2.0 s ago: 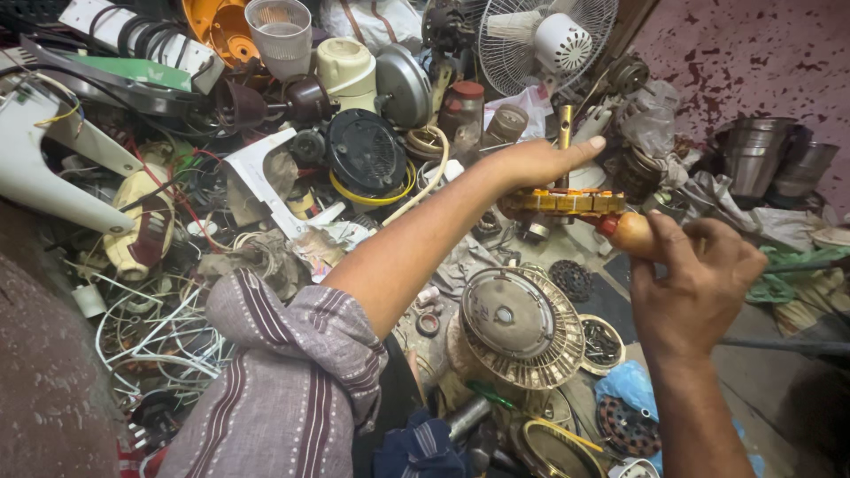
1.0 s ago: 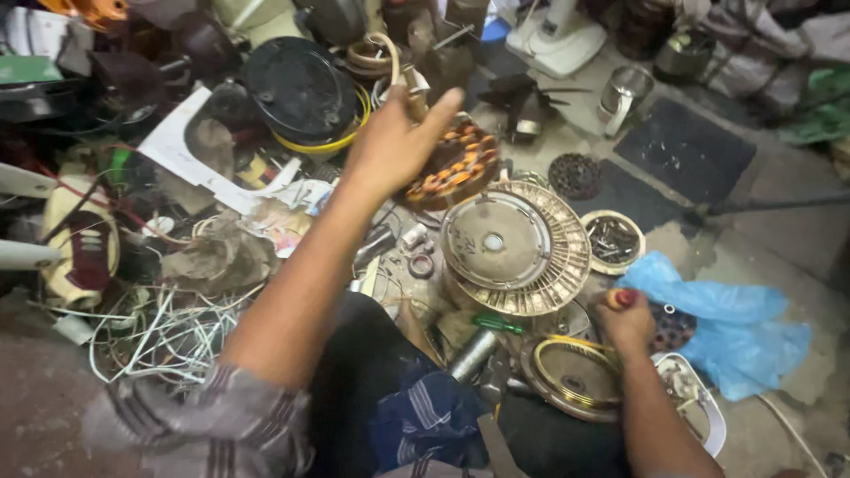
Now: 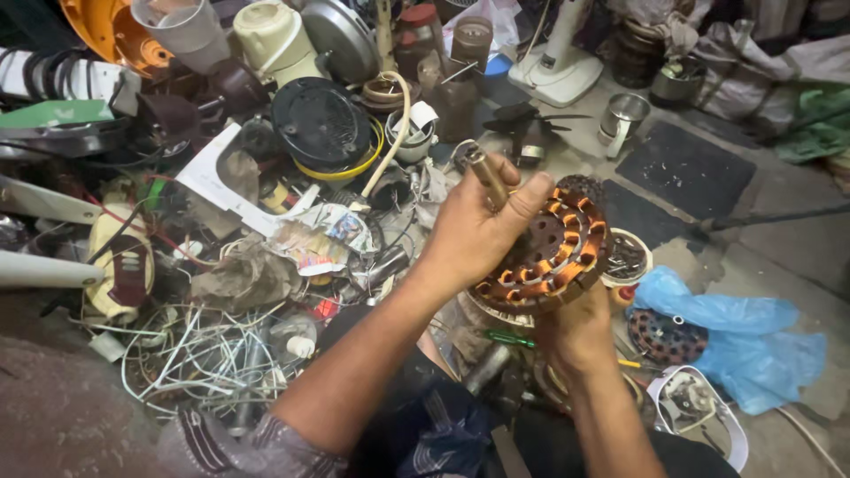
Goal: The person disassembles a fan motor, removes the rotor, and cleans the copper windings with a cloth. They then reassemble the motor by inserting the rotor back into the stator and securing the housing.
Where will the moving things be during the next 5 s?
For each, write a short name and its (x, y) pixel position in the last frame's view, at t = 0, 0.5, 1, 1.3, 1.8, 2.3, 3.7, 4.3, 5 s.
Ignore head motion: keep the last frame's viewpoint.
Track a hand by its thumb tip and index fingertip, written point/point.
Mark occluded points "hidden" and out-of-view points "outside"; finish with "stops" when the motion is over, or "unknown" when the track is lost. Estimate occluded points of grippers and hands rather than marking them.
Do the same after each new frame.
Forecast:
copper-wound fan stator with shaft: (542, 250) (545, 255) (577, 283) (572, 282) (576, 282) (567, 278) (575, 276) (588, 271) (570, 276)
left hand: (544, 186)/(511, 185) (549, 191)/(517, 190) (589, 251)/(559, 217) (552, 247)/(575, 218) (593, 236)/(556, 186) (566, 210)/(537, 189) (581, 223)/(562, 179) (590, 218)/(558, 187) (546, 221)/(551, 194)
right hand: (557, 270)/(549, 241) (552, 288)/(537, 266) (591, 271)/(556, 244) (593, 282)/(559, 248) (603, 302)/(564, 245) (595, 294)/(565, 248) (619, 297)/(585, 242) (602, 290)/(594, 245) (598, 281)/(583, 247)

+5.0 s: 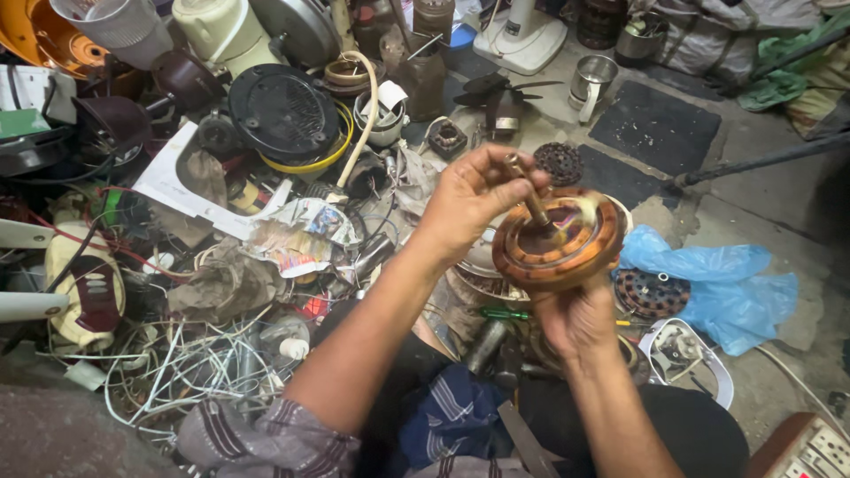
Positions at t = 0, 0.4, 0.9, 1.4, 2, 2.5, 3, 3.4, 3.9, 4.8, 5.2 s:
copper-wound fan stator with shaft: (558, 239) (522, 245) (466, 261) (476, 269) (480, 272) (498, 277) (447, 254) (402, 243) (433, 248) (441, 251) (431, 244)
left hand: (529, 185)/(532, 156) (473, 189)/(506, 160) (469, 245)/(493, 233) (473, 243)/(500, 236) (476, 241)/(504, 236) (480, 244)/(515, 240) (434, 225)/(461, 218) (381, 236)/(402, 223) (417, 219)/(442, 214) (411, 226)/(440, 213) (403, 225)/(428, 211)
right hand: (587, 242)/(568, 209) (549, 242)/(541, 227) (466, 270)/(464, 243) (513, 271)/(504, 243) (518, 292)/(523, 256) (529, 286)/(538, 302) (561, 307)/(560, 299) (524, 387)/(525, 369) (517, 350)/(521, 332) (450, 261)/(449, 236) (478, 254)/(479, 229)

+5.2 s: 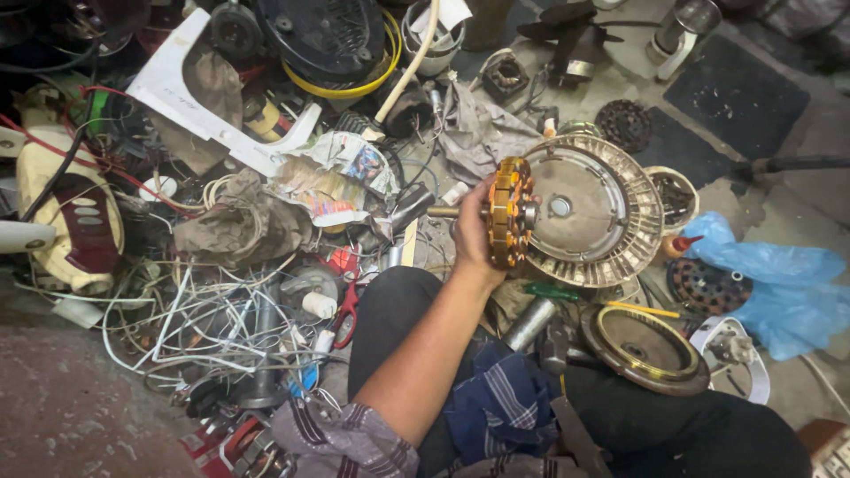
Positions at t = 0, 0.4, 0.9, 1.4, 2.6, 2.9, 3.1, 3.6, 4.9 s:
copper-wound fan stator with shaft: (510, 212) (510, 214) (516, 221) (522, 224) (575, 239) (576, 241) (576, 239) (562, 230) (567, 246)
left hand: (481, 184)/(514, 171) (483, 183)/(517, 172) (493, 186)/(532, 174) (508, 185)/(561, 182) (553, 200)/(591, 192) (561, 201)/(599, 199) (564, 194)/(601, 198) (543, 192)/(589, 188) (553, 207)/(588, 199)
right hand: (594, 247)/(599, 218) (617, 260)/(622, 231) (754, 288)/(770, 264) (795, 300)/(817, 278) (599, 263)/(616, 236) (611, 254)/(616, 238) (607, 252)/(609, 241) (638, 259)/(629, 263) (619, 258)/(602, 269)

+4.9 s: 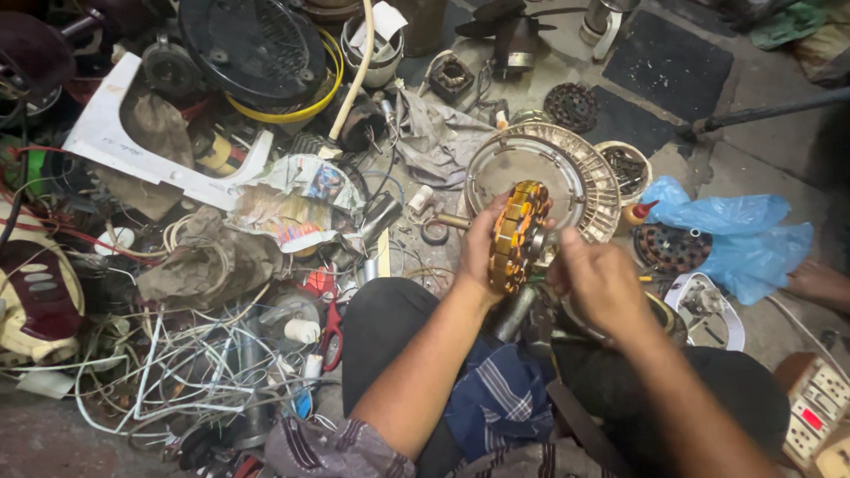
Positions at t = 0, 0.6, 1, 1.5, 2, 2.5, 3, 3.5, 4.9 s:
copper-wound fan stator with shaft: (519, 238) (533, 239) (525, 240) (334, 194) (340, 194) (356, 187) (378, 172) (336, 182) (384, 174)
short dark metal pipe: (377, 218) (377, 218) (377, 218) (377, 218) (389, 223) (404, 229) (420, 237) (420, 208) hidden
left hand: (499, 203)/(532, 189) (507, 210)/(533, 188) (497, 209)/(525, 192) (294, 194)/(317, 170) (302, 183)/(319, 153) (321, 171)/(352, 147) (324, 158)/(334, 155) (298, 170)/(306, 166) (384, 148)/(353, 157)
right hand: (569, 242)/(556, 255) (550, 269)/(553, 241) (628, 245)/(595, 273) (518, 316)/(517, 295) (400, 225)/(388, 194) (381, 208)/(390, 188) (430, 251)/(426, 218) (420, 223)/(435, 199) (395, 220)/(397, 201)

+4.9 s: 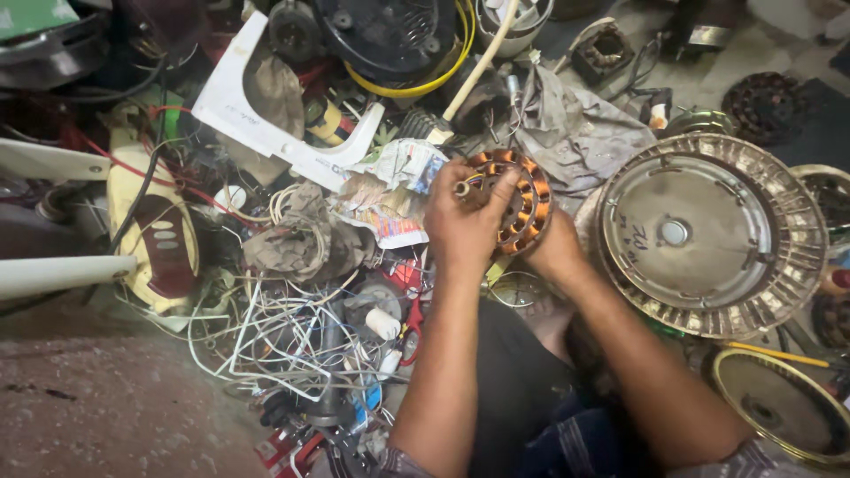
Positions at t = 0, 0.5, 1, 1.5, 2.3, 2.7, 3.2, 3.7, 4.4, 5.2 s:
copper-wound fan stator with shaft: (507, 202) (525, 205) (528, 201) (530, 204) (531, 224) (533, 215) (524, 213) (536, 212) (531, 215) (540, 234)
steel-headed hammer: (662, 431) (662, 431) (662, 431) (662, 431) (662, 431) (636, 392) (646, 422) (631, 276) (667, 87) (655, 382)
left hand: (514, 173)/(473, 175) (544, 182)/(500, 175) (552, 188)/(506, 170) (546, 183)/(508, 153) (545, 208)/(523, 167) (545, 200)/(519, 158) (543, 196)/(517, 152) (548, 198)/(521, 154) (548, 202)/(521, 160) (510, 186)/(581, 181)
right hand: (503, 238)/(509, 215) (504, 235)/(507, 213) (509, 232)/(509, 216) (516, 261)/(527, 236) (682, 463)/(672, 421) (662, 401)/(663, 381) (677, 420)/(665, 385) (642, 328)/(662, 294) (673, 196)/(679, 168) (659, 426)/(675, 400)

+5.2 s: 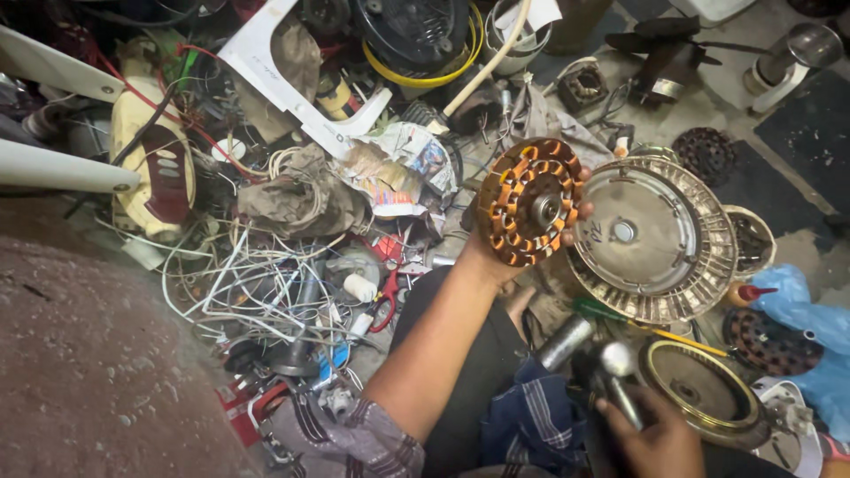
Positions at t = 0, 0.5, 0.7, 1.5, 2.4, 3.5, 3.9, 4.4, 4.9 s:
copper-wound fan stator with shaft: (531, 202) (535, 210) (545, 215) (555, 226) (558, 228) (558, 225) (578, 239) (607, 262) (677, 289)
steel-headed hammer: (606, 368) (607, 406) (591, 373) (591, 373) (591, 373) (591, 373) (591, 373) (591, 373) hidden
left hand: (512, 159)/(569, 160) (517, 174)/(549, 162) (532, 181)/(550, 164) (547, 194)/(570, 180) (543, 200)/(562, 184) (550, 194)/(591, 191) (571, 204)/(582, 185) (569, 224)/(584, 204) (591, 255)/(614, 207)
right hand: (606, 405)/(621, 386) (616, 431)/(624, 394) (602, 382)/(617, 365) (584, 256)/(587, 239) (561, 246)/(581, 225) (603, 271)/(626, 219) (637, 299)/(631, 273) (686, 253)/(604, 226) (778, 303)/(681, 246)

